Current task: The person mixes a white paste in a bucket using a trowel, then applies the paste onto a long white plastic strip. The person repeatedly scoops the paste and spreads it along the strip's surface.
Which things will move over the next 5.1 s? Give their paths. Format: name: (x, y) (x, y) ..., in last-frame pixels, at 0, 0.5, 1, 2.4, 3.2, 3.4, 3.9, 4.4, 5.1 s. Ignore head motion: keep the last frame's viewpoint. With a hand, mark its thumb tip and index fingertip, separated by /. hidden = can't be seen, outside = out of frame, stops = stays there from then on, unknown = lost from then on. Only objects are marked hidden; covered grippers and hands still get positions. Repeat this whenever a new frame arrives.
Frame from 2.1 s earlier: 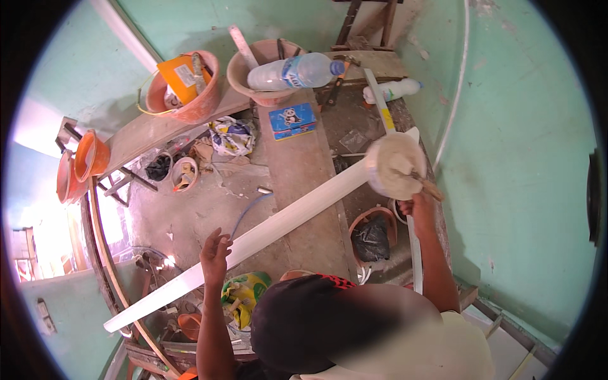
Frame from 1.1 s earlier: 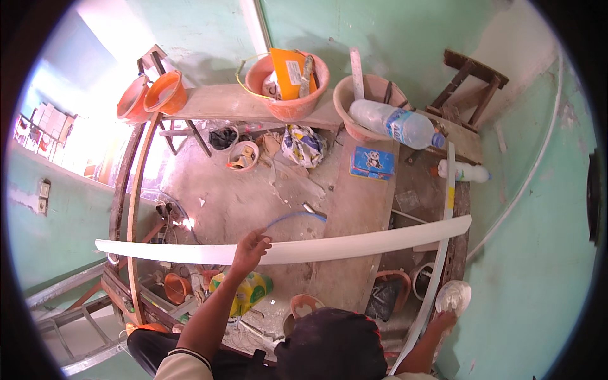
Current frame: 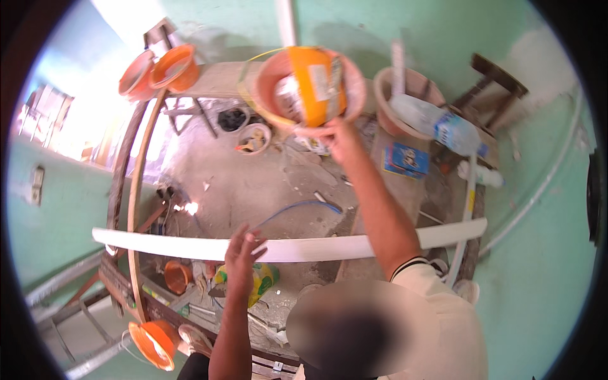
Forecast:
long white molding strip: (285, 251) (285, 251) (285, 251) (327, 247) (327, 264) (333, 252) (248, 254) (247, 249) (193, 248)
pink bucket holding orange scraper and tools: (309, 90) (299, 181) (342, 191) (404, 199) stops
small blue box: (406, 160) (406, 160) (399, 155) (417, 147) stops
left hand: (245, 239)/(244, 229) (269, 229)/(268, 215) (298, 231)/(299, 219) (315, 266)/(319, 232) (296, 290)/(309, 249) (301, 280)/(316, 239) (311, 282)/(323, 243) (316, 273)/(330, 234) (193, 269)/(181, 239)
right hand: (322, 121)/(319, 119) (340, 234)/(341, 219) (403, 170)/(412, 141) (430, 234)/(427, 233) (469, 273)/(463, 254) (431, 242)/(433, 231) (442, 274)/(444, 266) (447, 285)/(444, 286) (378, 230)/(374, 216)

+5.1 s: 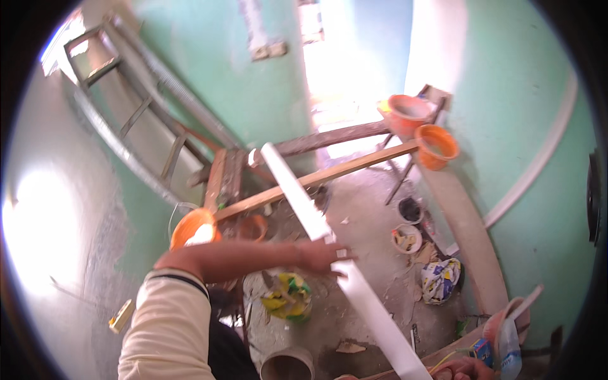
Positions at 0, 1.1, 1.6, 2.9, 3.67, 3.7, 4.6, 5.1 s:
long white molding strip: (342, 266) (301, 213) (327, 234) (311, 223) (284, 177) stops
orange bucket of white powder: (196, 231) (196, 202) (206, 156) (202, 153) stops
empty pink bucket with yellow handle: (409, 115) (409, 115) (409, 115) (409, 115) (409, 115) (409, 115) (361, 115) (291, 126)
left hand: (337, 281)/(351, 255) (178, 218)/(179, 213) (200, 168)/(201, 169) (269, 157)/(268, 152) (293, 159)/(301, 148) (293, 159)/(301, 148) (293, 156)/(300, 147) (266, 124)/(271, 129)
right hand: (460, 374)/(461, 367) (285, 223)/(290, 218) (290, 238)/(298, 237) (382, 220)/(385, 219) (381, 131)/(398, 124) (383, 130)/(400, 122) (359, 136)/(364, 133) (297, 156)/(305, 142)

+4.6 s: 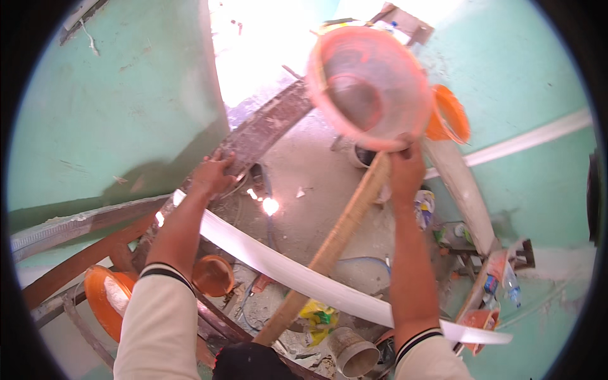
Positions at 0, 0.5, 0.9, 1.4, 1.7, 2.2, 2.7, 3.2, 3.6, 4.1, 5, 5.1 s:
long white molding strip: (318, 287) (318, 287) (353, 289) (381, 265) (400, 255) (368, 257) (369, 258) (390, 276) (346, 245) (358, 244) (370, 241) (369, 240)
empty pink bucket with yellow handle: (369, 87) (280, 198) (86, 214) (98, 235) (140, 210) (192, 188) (213, 172) (181, 163) (187, 176) (190, 188) stops
left hand: (234, 181)/(234, 155) (199, 217)/(210, 208) (89, 272)/(90, 266) (105, 273)/(105, 268) (133, 248)/(135, 246) (167, 222)/(172, 227) (170, 207)/(178, 211) (155, 198)/(162, 197) (166, 214)/(172, 209) (166, 222)/(171, 224) (167, 230)/(175, 227) (166, 232)/(174, 228)
right hand: (392, 145)/(399, 138) (340, 263)/(353, 237) (352, 310)/(356, 272) (383, 295)/(390, 259) (405, 298)/(415, 260) (371, 295)/(378, 261) (358, 309)/(378, 270) (367, 306)/(384, 277) (362, 297)/(377, 271) (350, 303)/(368, 262) (358, 310)/(379, 263) (357, 309)/(379, 263)

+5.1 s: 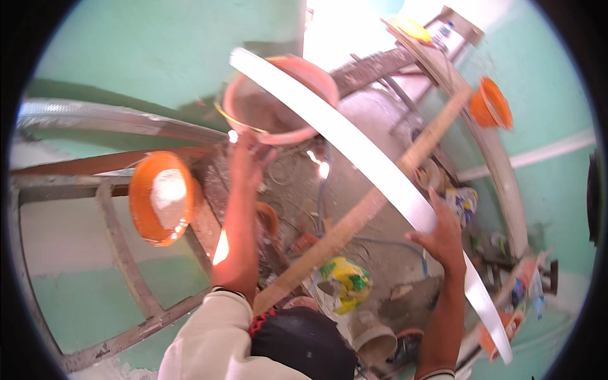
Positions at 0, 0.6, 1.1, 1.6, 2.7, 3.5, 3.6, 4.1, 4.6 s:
long white molding strip: (418, 214) (477, 306) stops
small white tub of paste: outside outside outside (459, 379) (453, 366) (460, 357) (460, 357) (465, 359) (465, 360)
small trowel (putty knife): outside outside outside outside (454, 379) (463, 361) (464, 361) (466, 361) (470, 363)
left hand: (250, 130)/(256, 132) (253, 131)/(258, 129) (492, 318)/(506, 307) (458, 359)/(463, 355) (461, 365)/(460, 352) (454, 359)/(459, 341) (454, 359)/(458, 341) (451, 364)/(465, 344) (451, 363)/(466, 342)
right hand: (411, 239)/(436, 189) (486, 285)/(499, 267) outside outside outside (457, 369)/(465, 366) (459, 368)/(467, 365) (462, 365)/(464, 363) (467, 366)/(468, 364)

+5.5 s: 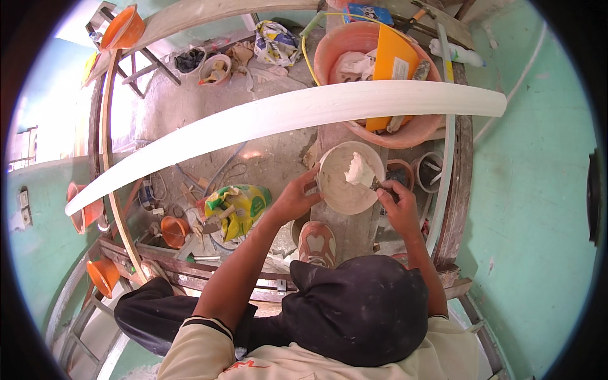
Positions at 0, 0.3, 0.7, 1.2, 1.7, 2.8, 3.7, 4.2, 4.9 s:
long white molding strip: (261, 118) (261, 118) (261, 118) (261, 118) (261, 118) (72, 213) (71, 213) (69, 215) (68, 217)
small white tub of paste: (351, 178) (351, 178) (349, 178) (336, 175) (336, 175) hidden hidden hidden hidden
small trowel (putty knife): (373, 182) (374, 183) (352, 165) (373, 175) (164, 174) (48, 208) (53, 214) (48, 218) (47, 216)
left hand: (325, 197)/(321, 164) (322, 195)/(319, 166) (320, 197)/(320, 167) (256, 232)/(258, 221) (92, 212)/(101, 208) (72, 216)/(72, 207) (71, 222)/(71, 208) (69, 225)/(68, 209) (67, 224)/(66, 212)
right hand: (380, 193)/(380, 191) (379, 193)/(378, 191) (361, 171)/(368, 170) (372, 186)/(371, 181) (160, 184)/(173, 178) (51, 208)/(52, 207) (55, 214)/(54, 213) (50, 219)/(50, 215) (49, 216)/(48, 215)

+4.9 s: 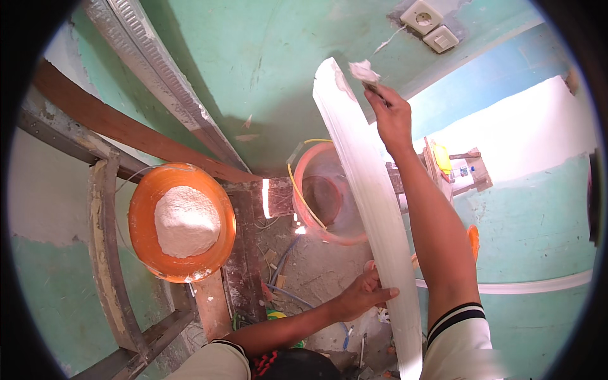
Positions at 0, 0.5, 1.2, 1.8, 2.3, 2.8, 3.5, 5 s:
long white molding strip: (395, 271) (399, 271) (394, 270) (392, 269) (392, 269) (393, 270) (388, 269) (379, 272)
small trowel (putty knife): (370, 84) (368, 83) (396, 131) (379, 132) (379, 112) (401, 129) (403, 159) (390, 198)
right hand: (369, 95)/(368, 86) (375, 91)/(374, 82) (394, 134)/(391, 121) (384, 141)/(382, 127) (387, 122)/(386, 107) (407, 135)/(394, 143) (408, 162)/(406, 179) (396, 212)/(395, 195)

